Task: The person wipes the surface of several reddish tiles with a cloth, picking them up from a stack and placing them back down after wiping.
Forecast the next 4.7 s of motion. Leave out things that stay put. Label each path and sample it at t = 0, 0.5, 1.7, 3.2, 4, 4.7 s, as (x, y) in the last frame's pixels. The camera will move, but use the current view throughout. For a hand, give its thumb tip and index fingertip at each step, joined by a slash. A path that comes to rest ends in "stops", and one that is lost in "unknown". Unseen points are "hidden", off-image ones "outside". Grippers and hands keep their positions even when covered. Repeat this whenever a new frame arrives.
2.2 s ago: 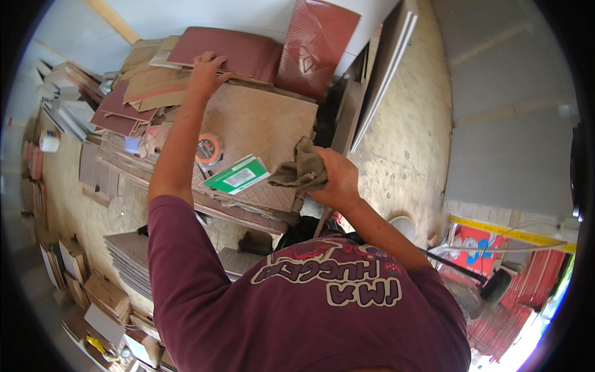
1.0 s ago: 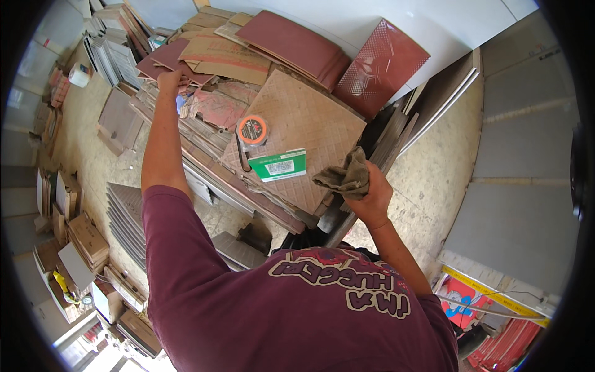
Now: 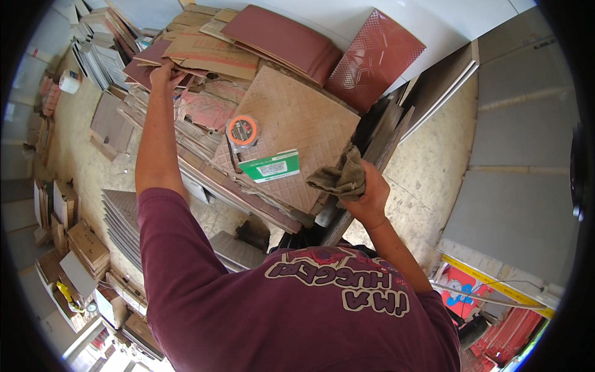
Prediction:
olive-gray cloth: (339, 177) (339, 176) (338, 173) (423, 213) (431, 208) (392, 166)
reddish embossed tile: (155, 53) (157, 66) (171, 90) (414, 193) (396, 191) (399, 198)
left hand: (173, 60)/(174, 63) (177, 74)/(178, 74) (156, 103)/(156, 101) (385, 183)/(395, 178) (374, 183)/(383, 178) (378, 202)/(385, 189)
right hand: (337, 185)/(353, 159) (337, 186)/(353, 158) (335, 183)/(353, 157) (410, 222)/(421, 205) (420, 213)/(443, 202) (390, 184)/(414, 152)

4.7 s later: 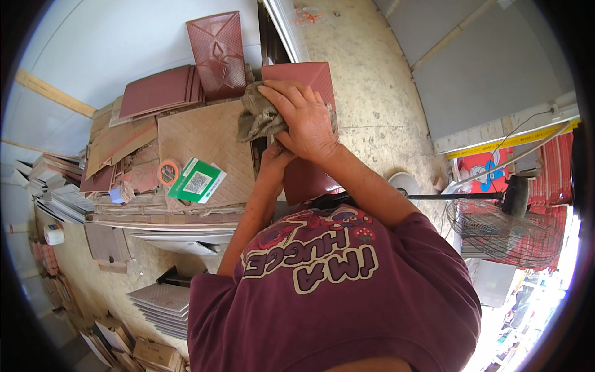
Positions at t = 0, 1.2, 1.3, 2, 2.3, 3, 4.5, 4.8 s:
olive-gray cloth: (261, 113) (317, 102) (317, 104) (290, 87) (265, 132) (272, 128) (282, 145) (299, 153)
left hand: (295, 149)/(297, 135) (291, 148)/(295, 136) (291, 148)/(295, 136) (294, 149)/(299, 139) (289, 145)/(290, 133) (294, 150)/(293, 135) (283, 150)/(284, 135) (281, 144)/(286, 132)
right hand: (278, 128)/(265, 89) (327, 119)/(332, 84) (328, 119)/(332, 85) (302, 103)/(303, 65) (278, 147)/(262, 109) (284, 138)/(275, 104) (295, 158)/(289, 124) (309, 170)/(303, 137)

